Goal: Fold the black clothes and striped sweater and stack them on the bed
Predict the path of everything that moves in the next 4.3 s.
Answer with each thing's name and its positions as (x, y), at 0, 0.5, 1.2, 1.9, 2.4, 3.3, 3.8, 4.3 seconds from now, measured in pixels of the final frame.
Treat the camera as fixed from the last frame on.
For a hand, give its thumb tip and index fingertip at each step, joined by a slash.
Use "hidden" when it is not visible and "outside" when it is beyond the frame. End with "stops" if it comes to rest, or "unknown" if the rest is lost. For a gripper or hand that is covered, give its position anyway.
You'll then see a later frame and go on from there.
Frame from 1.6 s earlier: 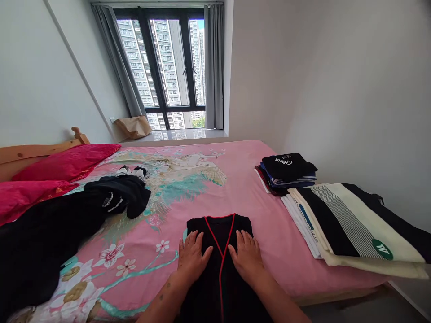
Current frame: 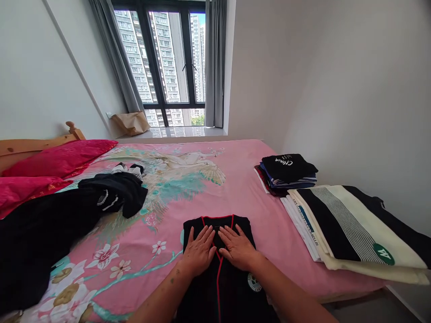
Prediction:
left hand: (215, 246)/(218, 230) (216, 240)/(213, 225) (215, 231)/(212, 219) (218, 232)/(212, 220) (216, 230)/(211, 217) (204, 264)/(200, 243) (199, 291)/(196, 264) outside/(188, 321)
right hand: (220, 247)/(217, 231) (220, 242)/(221, 226) (219, 231)/(222, 218) (219, 232)/(221, 219) (220, 229)/(223, 214) (242, 254)/(247, 235) (241, 289)/(240, 262) outside/(272, 314)

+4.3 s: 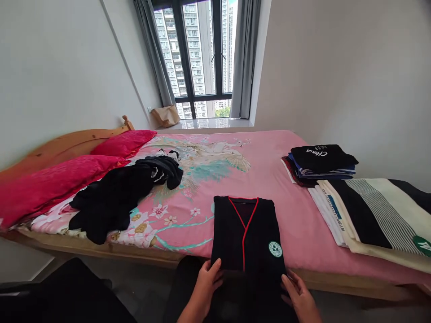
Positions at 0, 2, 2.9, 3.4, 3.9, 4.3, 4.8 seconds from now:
black cardigan with red trim: (246, 238) (247, 233) (246, 235) (259, 223) (250, 229) stops
left hand: (219, 258)/(219, 259) (217, 222)/(212, 216) (217, 217)/(220, 221) (262, 227)/(268, 217) (214, 242)/(237, 241) (222, 221)/(228, 211) (233, 224)/(230, 211)

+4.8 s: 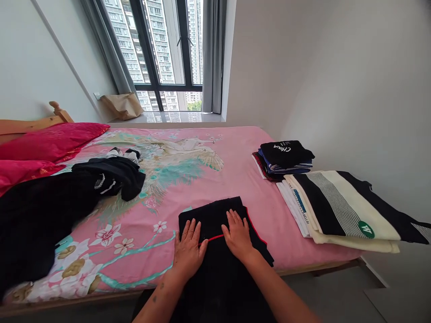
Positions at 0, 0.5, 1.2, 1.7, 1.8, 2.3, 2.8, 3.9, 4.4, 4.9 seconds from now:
black cardigan with red trim: (221, 242) (219, 246) (220, 242) (220, 242) (220, 242) (220, 242) (222, 243) (221, 246) (228, 214) (228, 226)
left hand: (204, 239)/(201, 223) (183, 212)/(182, 211) (188, 223)/(189, 213) (204, 240)/(201, 223) (204, 240)/(201, 223) (205, 244)/(202, 226) (187, 252)/(183, 244) unknown
right hand: (224, 223)/(227, 211) (234, 200)/(240, 196) (196, 231)/(200, 216) (232, 237)/(233, 222) (239, 236)/(241, 221) (261, 258)/(265, 241) (267, 285)/(261, 271) (230, 234)/(231, 221) unknown

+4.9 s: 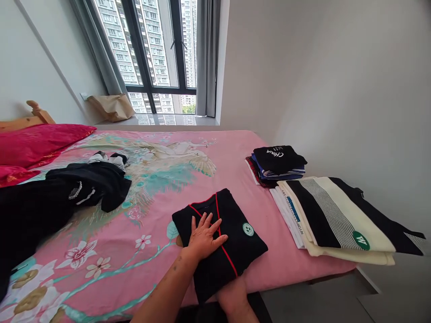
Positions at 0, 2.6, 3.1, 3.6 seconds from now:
black cardigan with red trim: (220, 240) (261, 233) (423, 208) (361, 204)
right hand: (215, 262)/(207, 255) (292, 265)/(280, 232) outside (397, 220)/(400, 221)

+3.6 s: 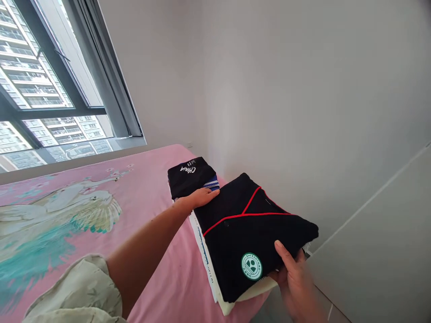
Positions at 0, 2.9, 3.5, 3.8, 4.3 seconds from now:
black cardigan with red trim: (251, 231) (233, 249) (229, 243) stops
left hand: (222, 192)/(215, 199) (182, 244)/(189, 239) (191, 236)/(181, 216) (206, 249)/(205, 224) (232, 250)/(212, 218)
right hand: (279, 242)/(287, 231) (257, 226)/(252, 213) (207, 236)/(204, 220) (205, 229)/(200, 218) (234, 237)/(231, 217)

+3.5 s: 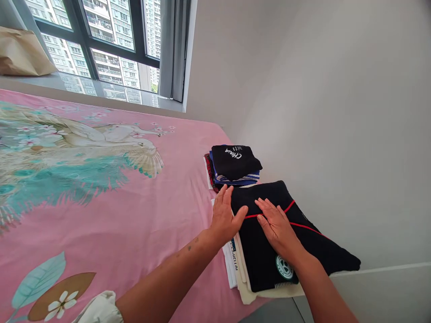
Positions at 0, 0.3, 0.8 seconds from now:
left hand: (247, 210)/(236, 189) (263, 227)/(262, 206) (276, 238)/(260, 203)
right hand: (259, 217)/(254, 202) (258, 210)/(250, 198) (285, 228)/(281, 211)

